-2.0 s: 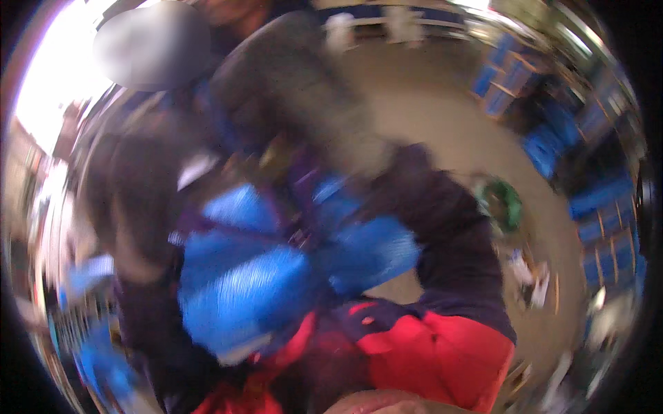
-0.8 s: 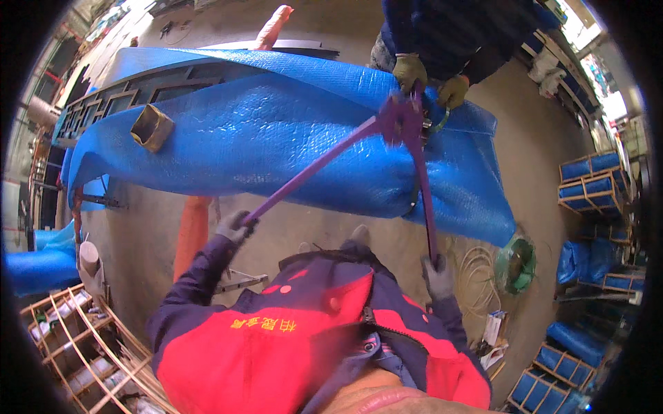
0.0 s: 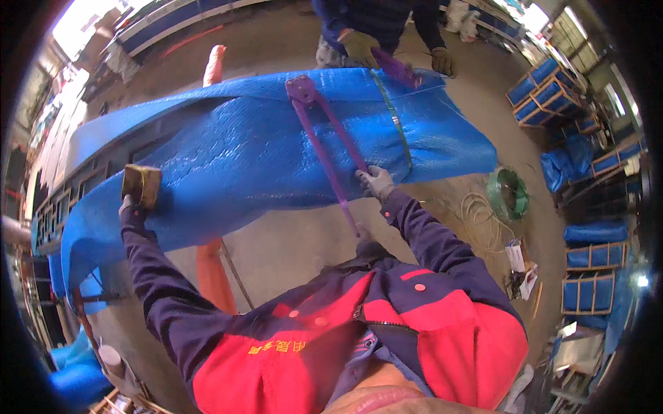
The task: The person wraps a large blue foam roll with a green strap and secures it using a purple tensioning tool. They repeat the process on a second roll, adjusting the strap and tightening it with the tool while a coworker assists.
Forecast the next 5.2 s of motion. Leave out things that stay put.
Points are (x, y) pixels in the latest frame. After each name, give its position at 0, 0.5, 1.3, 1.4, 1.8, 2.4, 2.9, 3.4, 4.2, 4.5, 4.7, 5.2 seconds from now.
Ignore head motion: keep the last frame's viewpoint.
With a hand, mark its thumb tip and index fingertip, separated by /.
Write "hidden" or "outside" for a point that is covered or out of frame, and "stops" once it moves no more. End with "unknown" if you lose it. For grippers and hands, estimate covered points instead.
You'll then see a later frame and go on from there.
purple long-handled crimping tool: (324, 135) (324, 135) (342, 149) stops
small yellow open box: (141, 186) (234, 101) (358, 100) stops
blue foam wrapping sheet: (228, 166) (228, 166) (228, 166) (228, 166) (228, 166) (228, 166) (228, 166) (228, 166) (228, 166) (228, 166) (84, 241) (98, 196)
left hand: (131, 190)/(134, 191) (216, 104)/(214, 109) (331, 198)/(308, 187) (318, 270)/(301, 266) (390, 365)/(388, 364) outside outside outside (160, 380)/(159, 378) (89, 285)/(77, 277) (68, 245)/(55, 238) (56, 221)/(56, 215)
right hand: (355, 171)/(356, 173) (348, 173)/(353, 181) (392, 119)/(390, 103) (401, 121)/(399, 106) (340, 309)/(317, 305) outside (260, 411)/(249, 402) (261, 410)/(253, 397) (141, 297)/(142, 288) (121, 268)/(120, 256) (101, 216)/(100, 199) (127, 136)/(134, 136)

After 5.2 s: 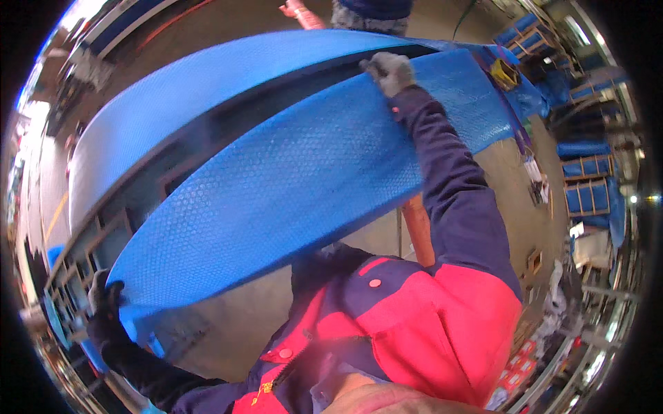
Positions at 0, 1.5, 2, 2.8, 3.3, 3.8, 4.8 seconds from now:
blue foam wrapping sheet: (300, 176) (345, 165) (315, 188) (318, 189) (318, 180) (295, 170) (312, 144)
left hand: (121, 287)/(114, 276) (329, 95)/(327, 83) (260, 89)/(258, 70) (285, 119)/(290, 98) (291, 113)/(290, 96) (280, 115)/(285, 103) (276, 102)/(282, 89)
right hand: (360, 72)/(372, 75) (381, 77)/(386, 63) (331, 107)/(328, 83) (298, 120)/(298, 105) (322, 107)/(316, 93) (377, 234)/(368, 234) (441, 168)/(434, 161)

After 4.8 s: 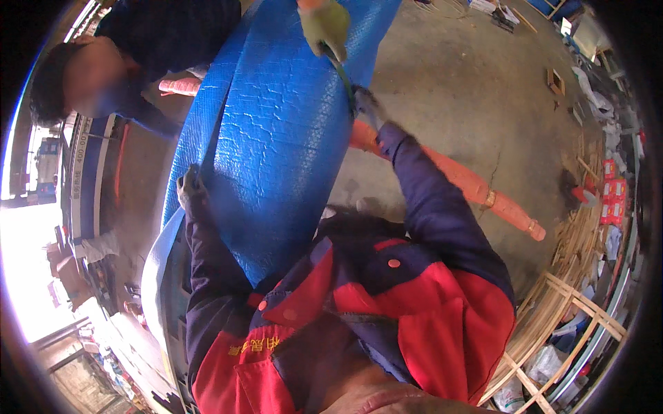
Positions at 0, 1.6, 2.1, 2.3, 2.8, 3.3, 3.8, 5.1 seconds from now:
blue foam wrapping sheet: (269, 160) (272, 127) (266, 102) (267, 103) (268, 111) (271, 112) (261, 106) (269, 135)
green plastic strap: (347, 88) (254, 63) stops
left hand: (198, 177)/(193, 166) (217, 139)/(211, 123) (201, 129)/(192, 113) (190, 123)/(189, 112) (191, 115)/(188, 115) (181, 112)/(181, 116) (215, 120)/(212, 115) (237, 119)/(231, 117)
right hand: (351, 95)/(347, 93) (254, 57)/(252, 53) (275, 31)/(281, 10) (275, 37)/(279, 17) (275, 22)/(286, 3) (275, 20)/(280, 3) (271, 28)/(265, 9) (257, 90)/(238, 94)

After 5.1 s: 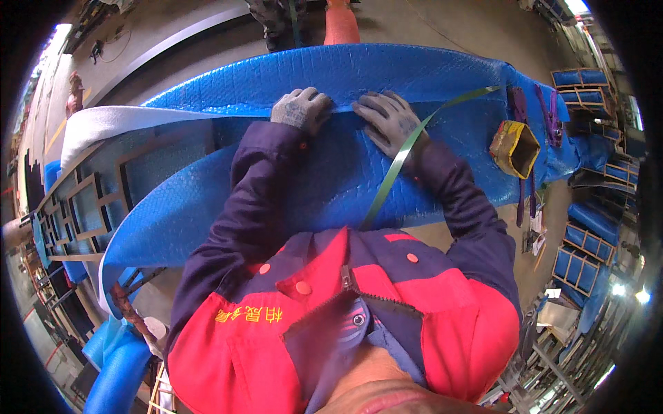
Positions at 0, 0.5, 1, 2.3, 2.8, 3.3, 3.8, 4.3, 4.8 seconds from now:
blue foam wrapping sheet: (326, 171) (317, 167) (315, 160) (254, 156) (247, 163) (246, 166) (238, 171) (228, 174) (244, 170)
green plastic strap: (402, 155) (332, 150) (332, 130) (375, 128) (369, 135) (369, 124) (364, 117) (358, 121) (360, 123)
left hand: (326, 113)/(326, 103) (310, 115)/(311, 101) (310, 113)/(309, 103) (344, 105)/(345, 99) (342, 108)/(343, 99) (343, 107)/(343, 98) (337, 112)/(336, 103) (334, 112)/(332, 105) (326, 113)/(326, 105)
right hand: (373, 128)/(360, 109) (322, 112)/(327, 97) (320, 96)/(325, 87) (356, 67)/(357, 64) (352, 67)/(357, 61) (356, 64)/(361, 60) (353, 67)/(353, 64) (348, 67)/(348, 71) (347, 69)/(347, 74)

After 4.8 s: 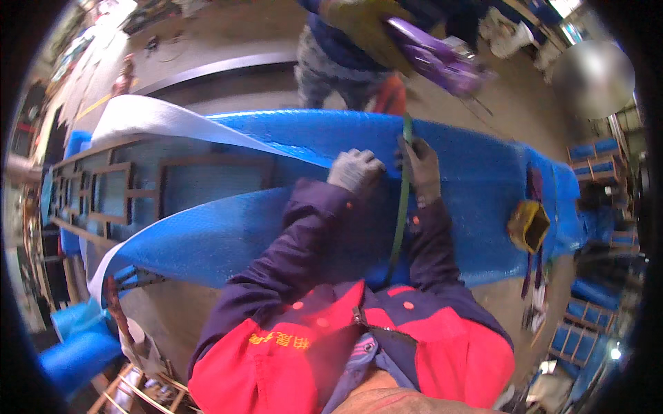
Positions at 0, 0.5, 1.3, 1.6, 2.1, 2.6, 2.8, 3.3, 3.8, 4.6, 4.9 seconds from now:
blue foam wrapping sheet: (290, 212) (353, 227) (278, 207) (279, 207) (279, 208) (279, 207) (280, 206) (278, 207) (277, 207) (275, 211) (275, 215)
green plastic strap: (404, 191) (440, 215) (427, 188) (428, 187) (429, 188) (428, 188) (428, 187) (428, 186) (422, 192) stops
right hand: (402, 142)/(400, 145) (443, 156)/(444, 151) (426, 144)/(430, 135) (426, 144)/(430, 136) (428, 143)/(433, 135) (427, 144)/(432, 137) (428, 143)/(431, 136) (429, 143)/(433, 134) (424, 147)/(429, 141) stops

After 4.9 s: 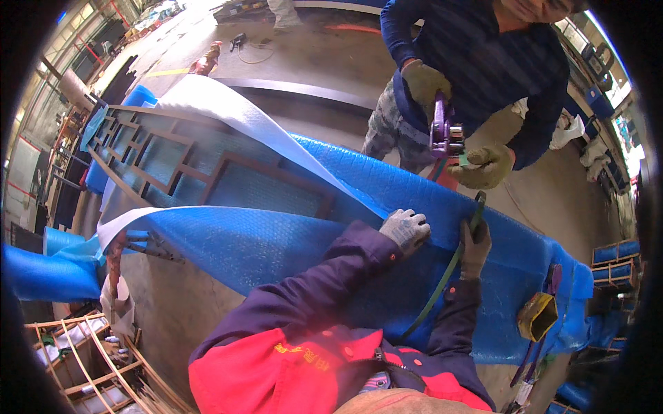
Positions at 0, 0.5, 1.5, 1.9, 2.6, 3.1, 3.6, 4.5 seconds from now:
blue foam wrapping sheet: (316, 243) (319, 241) (318, 242) (319, 242) (320, 243) (317, 246) (317, 240) (341, 259)
green plastic strap: (454, 263) (455, 261) (455, 261) (456, 261) (457, 262) (453, 268) (441, 265) (441, 265)
left hand: (422, 242)/(425, 235) (422, 241)/(425, 234) (421, 242)/(426, 234) (422, 242)/(426, 234) (422, 242)/(426, 234) (421, 241)/(423, 233) (421, 241)/(423, 233) (366, 201)/(370, 192)
right hand: (465, 223)/(470, 220) (465, 223)/(471, 217) (464, 223)/(471, 217) (465, 223)/(472, 217) (465, 223)/(472, 218) (464, 223)/(468, 219) (453, 233)/(461, 219) (443, 238)/(448, 226)

